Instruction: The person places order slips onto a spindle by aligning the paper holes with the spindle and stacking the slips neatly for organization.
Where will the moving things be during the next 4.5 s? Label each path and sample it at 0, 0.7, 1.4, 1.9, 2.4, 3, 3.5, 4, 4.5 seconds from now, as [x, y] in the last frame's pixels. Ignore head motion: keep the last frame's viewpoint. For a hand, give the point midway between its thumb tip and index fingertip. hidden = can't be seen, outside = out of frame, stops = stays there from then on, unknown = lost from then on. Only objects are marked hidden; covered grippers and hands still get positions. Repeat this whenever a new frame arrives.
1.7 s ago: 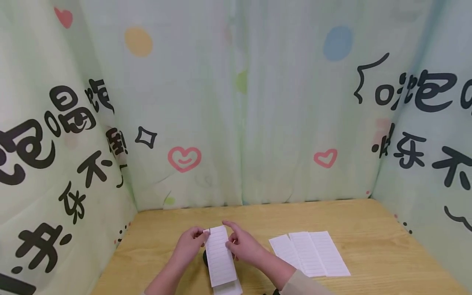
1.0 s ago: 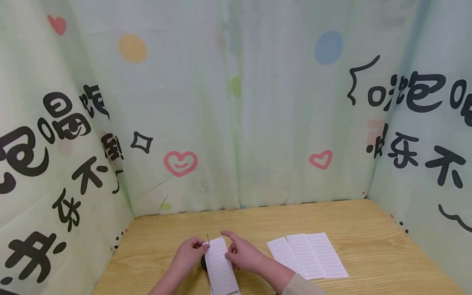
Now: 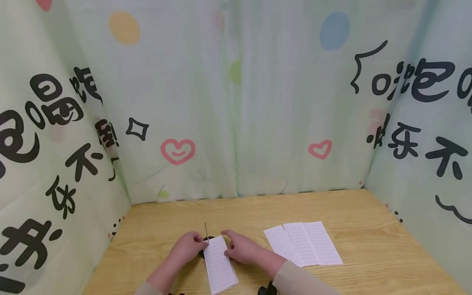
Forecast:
left hand: [212, 241] [209, 239] [227, 247] [243, 249] [240, 247] [218, 255] [208, 247] [210, 246] [211, 244]
right hand: [229, 240] [231, 240] [249, 235] [276, 230] [282, 231] stops

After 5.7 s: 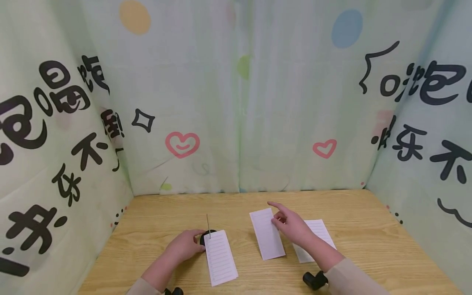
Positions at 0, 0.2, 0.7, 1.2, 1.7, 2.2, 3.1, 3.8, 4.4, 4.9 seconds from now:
white lined order slip: [267, 234] [260, 229] [248, 229] [228, 230] [221, 233] [217, 232] [217, 234] [218, 233] [217, 236] [218, 245]
left hand: [212, 238] [213, 237] [212, 238] [212, 238] [211, 233] [211, 211] [217, 212] [216, 212] [214, 214] [214, 224]
right hand: [274, 210] [270, 206] [258, 205] [239, 205] [232, 206] [228, 206] [228, 206] [229, 206] [227, 209] [227, 219]

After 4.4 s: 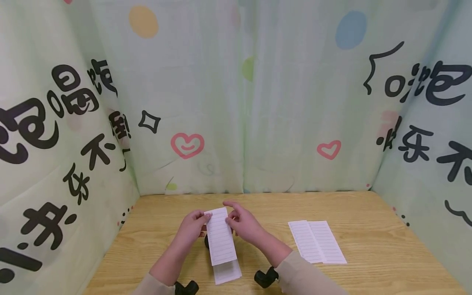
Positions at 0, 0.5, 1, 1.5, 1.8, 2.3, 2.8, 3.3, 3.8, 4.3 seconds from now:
white lined order slip: [221, 236] [221, 244] [223, 251] [226, 254] stops
left hand: [218, 214] [218, 224] [218, 232] [217, 237] stops
right hand: [231, 209] [231, 219] [232, 227] [234, 232] [239, 231] [263, 230] [301, 224] [308, 226] stops

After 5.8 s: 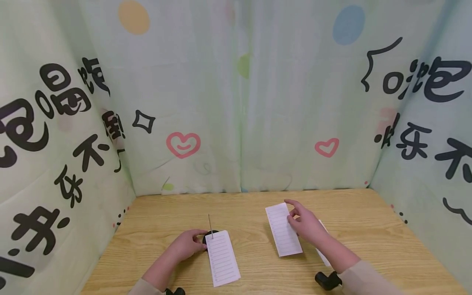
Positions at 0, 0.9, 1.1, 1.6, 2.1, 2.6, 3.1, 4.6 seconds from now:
white lined order slip: [283, 229] [243, 228] [236, 229] [229, 232] [221, 234] [219, 234] [220, 234] [220, 245]
left hand: [215, 237] [215, 237] [215, 237] [213, 230] [214, 211] [218, 212] [218, 212] [216, 224]
right hand: [291, 207] [254, 205] [247, 206] [240, 208] [232, 210] [231, 209] [231, 210] [231, 221]

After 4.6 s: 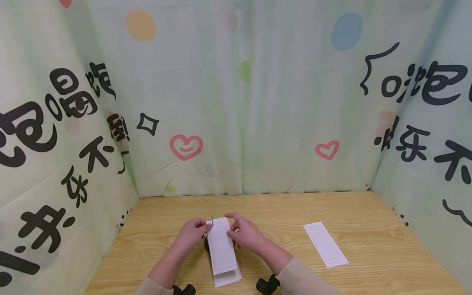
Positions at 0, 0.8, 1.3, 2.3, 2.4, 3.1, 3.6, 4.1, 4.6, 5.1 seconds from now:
white lined order slip: [221, 246] [223, 259] stops
white lined order slip: [325, 244] [325, 244] [325, 244] [325, 244] [325, 244] [323, 243] [323, 243] [325, 244] [320, 242] [312, 241]
left hand: [218, 225] [217, 238] [212, 238] [216, 238] stops
right hand: [232, 222] [234, 235] [242, 233] [311, 227] [315, 226] [324, 227] [324, 228] [327, 227] [327, 223] [321, 222]

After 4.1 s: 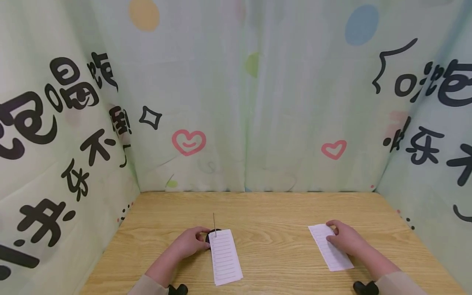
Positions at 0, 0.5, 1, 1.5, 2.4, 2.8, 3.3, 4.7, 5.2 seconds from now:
white lined order slip: [330, 247] [325, 246] [317, 244] [296, 239] [267, 234] [258, 235] [243, 234] [223, 234] [223, 234]
left hand: [218, 236] [218, 235] [218, 236] [218, 235] [218, 235] [218, 235] [214, 225] [222, 212] [221, 212]
right hand: [331, 228] [331, 224] [325, 223] [306, 217] [277, 210] [268, 210] [253, 209] [234, 208] [234, 209]

